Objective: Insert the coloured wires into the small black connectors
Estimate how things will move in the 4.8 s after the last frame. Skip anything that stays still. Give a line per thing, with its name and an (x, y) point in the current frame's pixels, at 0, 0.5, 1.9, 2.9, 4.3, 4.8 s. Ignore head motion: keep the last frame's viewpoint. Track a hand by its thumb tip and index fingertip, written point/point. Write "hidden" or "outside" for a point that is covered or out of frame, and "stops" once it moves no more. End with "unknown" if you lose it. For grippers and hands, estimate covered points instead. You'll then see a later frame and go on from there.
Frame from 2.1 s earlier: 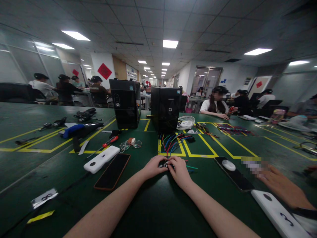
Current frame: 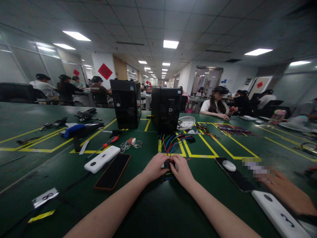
black connector with coloured wires: (168, 165) (169, 166) (166, 176) (175, 168) (208, 158) (206, 157)
right hand: (172, 164)/(169, 162) (174, 161)/(171, 161) (170, 178)/(165, 176) (174, 170)/(176, 167) (212, 152)/(212, 153) (209, 153)/(208, 153)

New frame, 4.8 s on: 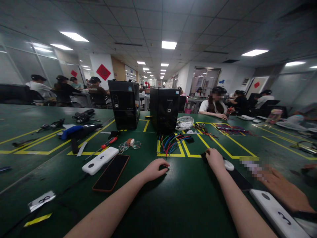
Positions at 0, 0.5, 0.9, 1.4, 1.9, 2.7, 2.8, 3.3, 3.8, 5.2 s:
black connector with coloured wires: (205, 157) (204, 157) (204, 157) (205, 157) (206, 157) (204, 157) (205, 157) (204, 156) (193, 159) (163, 166)
left hand: (167, 170)/(170, 167) (167, 169)/(170, 167) (167, 169)/(170, 167) (167, 169)/(170, 167) (168, 169)/(170, 168) (167, 169)/(170, 167) (167, 169)/(170, 167) (167, 169)/(170, 168) (165, 164)/(168, 163) (161, 160)/(165, 160)
right hand: (207, 152)/(206, 153) (206, 153)/(205, 153) (206, 154)/(204, 154) (209, 152)/(208, 151) (212, 156)/(211, 155) (210, 155)/(209, 157) (211, 153)/(210, 155) (209, 152)/(207, 152) (193, 154)/(193, 156) (163, 170)/(163, 167)

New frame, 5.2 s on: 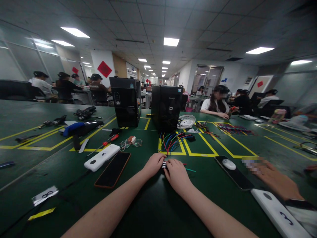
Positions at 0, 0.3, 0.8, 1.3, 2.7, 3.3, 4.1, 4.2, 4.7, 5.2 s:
left hand: (163, 158)/(167, 158) (163, 158)/(168, 157) (163, 155)/(167, 154) (168, 166)/(168, 158) (166, 164)/(167, 157) (167, 166)/(167, 158) (168, 167)/(170, 158) stops
right hand: (166, 169)/(165, 165) (164, 169)/(163, 166) (168, 167)/(166, 161) (171, 163)/(169, 159) (171, 164)/(168, 160) (177, 157)/(175, 158) (172, 162)/(169, 158) (172, 162)/(169, 159) stops

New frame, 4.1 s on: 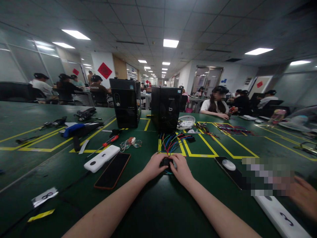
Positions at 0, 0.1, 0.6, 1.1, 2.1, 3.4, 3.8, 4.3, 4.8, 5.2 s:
black connector with coloured wires: (167, 163) (167, 163) (168, 164) (168, 164) (168, 165) (170, 164) (164, 171) (166, 174) (166, 173) (168, 166)
left hand: (167, 167)/(169, 158) (168, 168)/(170, 159) (168, 169)/(172, 160) (168, 169)/(171, 160) (169, 170)/(171, 161) (167, 167)/(167, 159) (163, 162)/(164, 152) stops
right hand: (171, 163)/(168, 159) (172, 162)/(169, 160) (172, 162)/(169, 161) (173, 162)/(170, 161) (173, 162)/(170, 161) (174, 160)/(172, 159) (165, 176)/(160, 170) (172, 177)/(170, 175) (169, 176)/(168, 173) (171, 169)/(169, 167)

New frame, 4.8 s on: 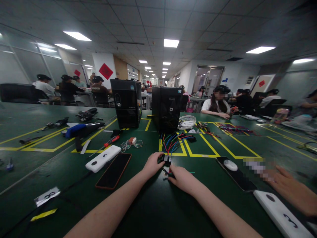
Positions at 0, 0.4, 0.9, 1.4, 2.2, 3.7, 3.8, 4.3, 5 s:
black connector with coloured wires: (167, 173) (170, 166) (175, 165) (204, 155) (206, 156) stops
left hand: (163, 162)/(164, 154) (163, 164)/(165, 154) (168, 167)/(171, 159) (167, 167)/(171, 162) stops
right hand: (170, 176)/(170, 173) (172, 170)/(170, 168) (175, 168)/(177, 164) (204, 156)/(208, 158) (209, 152)/(207, 150) (215, 154)/(214, 154) (214, 154)/(213, 154) (214, 157)/(211, 158) (217, 149)/(214, 149)

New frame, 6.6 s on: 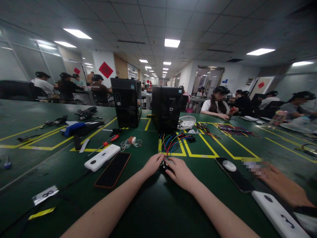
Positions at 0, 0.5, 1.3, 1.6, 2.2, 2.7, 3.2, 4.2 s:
black connector with coloured wires: (165, 167) (166, 165) (167, 163) (167, 162) (169, 164) (165, 171) (171, 164) (169, 162)
left hand: (163, 156)/(167, 157) (164, 159)/(167, 160) (166, 160)/(168, 157) (167, 166)/(170, 158) (167, 167)/(170, 159) (165, 164)/(166, 156) (169, 169)/(171, 160) (166, 166)/(167, 158)
right hand: (167, 171)/(164, 161) (169, 167)/(164, 161) (169, 165)/(167, 163) (169, 164)/(166, 163) (171, 162)/(168, 162) (168, 169)/(164, 166) (172, 162)/(169, 161) (173, 162)/(170, 160)

